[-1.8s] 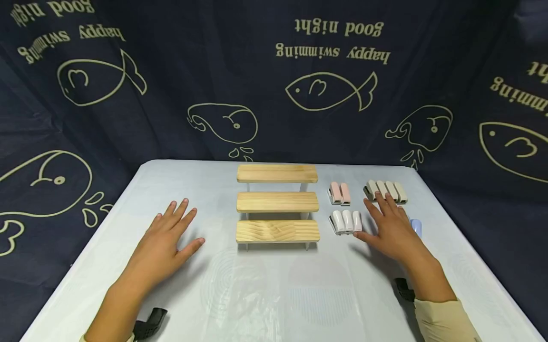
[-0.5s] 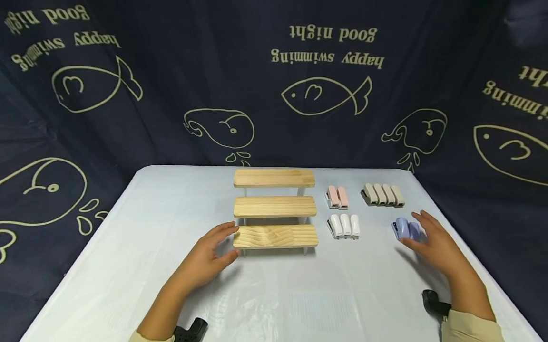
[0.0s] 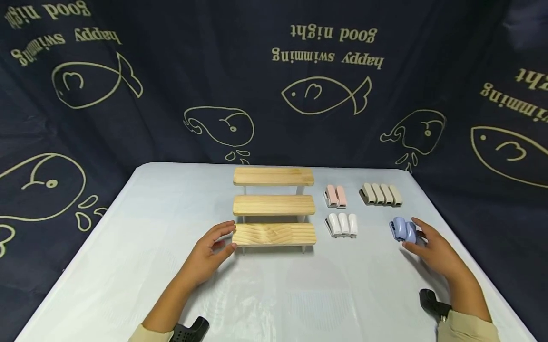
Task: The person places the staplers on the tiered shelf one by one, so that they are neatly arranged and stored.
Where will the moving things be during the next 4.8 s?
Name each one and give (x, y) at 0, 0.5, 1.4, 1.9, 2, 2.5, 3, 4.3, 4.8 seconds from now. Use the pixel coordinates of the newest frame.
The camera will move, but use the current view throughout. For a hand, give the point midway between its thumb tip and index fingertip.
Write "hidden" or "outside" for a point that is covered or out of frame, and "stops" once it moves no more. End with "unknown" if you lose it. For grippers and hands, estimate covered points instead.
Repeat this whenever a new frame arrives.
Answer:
light blue mini stapler: (410, 232) (410, 232) (409, 233) (412, 232) (414, 230) (414, 221) (389, 210) (335, 180) (315, 172)
right hand: (409, 232) (410, 234) (409, 237) (415, 234) (416, 231) (415, 221) (391, 210) (335, 182) (316, 173)

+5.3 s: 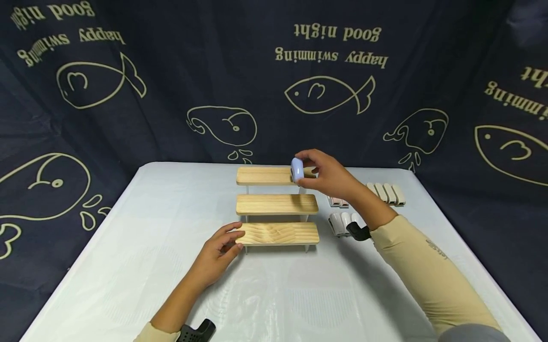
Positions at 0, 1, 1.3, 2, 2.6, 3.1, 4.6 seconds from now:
light blue mini stapler: (297, 170) (255, 168) (250, 168) stops
right hand: (297, 170) (254, 168) (248, 167) (247, 168) (264, 171) (305, 178) (400, 218)

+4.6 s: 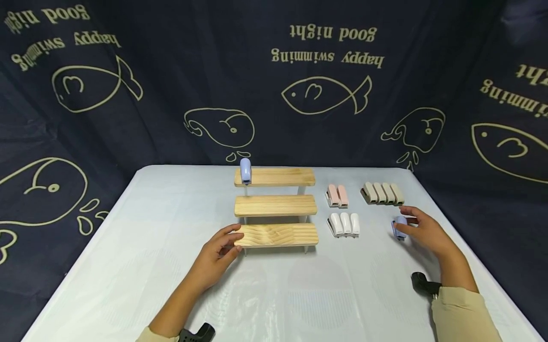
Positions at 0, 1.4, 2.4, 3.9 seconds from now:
light blue mini stapler: (400, 227) (398, 226) (398, 226) (381, 213)
right hand: (399, 218) (401, 227) (399, 227) (385, 212)

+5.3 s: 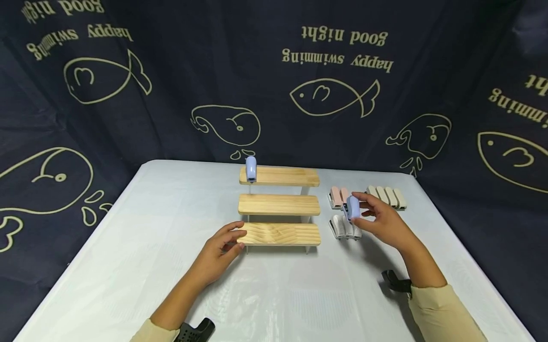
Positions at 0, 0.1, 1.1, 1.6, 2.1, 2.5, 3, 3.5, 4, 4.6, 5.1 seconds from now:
light blue mini stapler: (353, 208) (349, 206) (307, 185) (284, 177) (272, 174) (266, 171) stops
right hand: (353, 208) (350, 207) (307, 186) (284, 177) (270, 173) (264, 168) (263, 166) (263, 167) (273, 168) (322, 185) (355, 211)

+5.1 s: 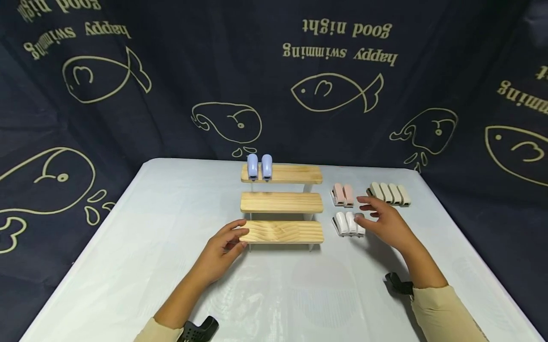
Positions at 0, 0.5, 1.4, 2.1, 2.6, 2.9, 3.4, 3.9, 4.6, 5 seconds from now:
white mini stapler: (360, 224) (360, 224) (360, 224) (360, 220) (360, 213) (352, 212) (344, 206) (323, 186) (294, 172) (284, 169)
right hand: (358, 209) (362, 222) (361, 224) (364, 219) (362, 212) (353, 212) (344, 204) (324, 186) (294, 171) (284, 167)

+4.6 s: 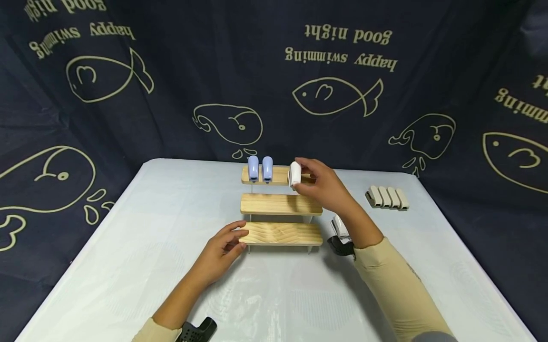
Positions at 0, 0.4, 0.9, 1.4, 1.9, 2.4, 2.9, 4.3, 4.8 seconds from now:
white mini stapler: (295, 174) (285, 171) stops
right hand: (294, 173) (284, 169) (281, 168) (284, 170) (319, 189) (349, 211) (350, 224) (349, 224) (352, 217)

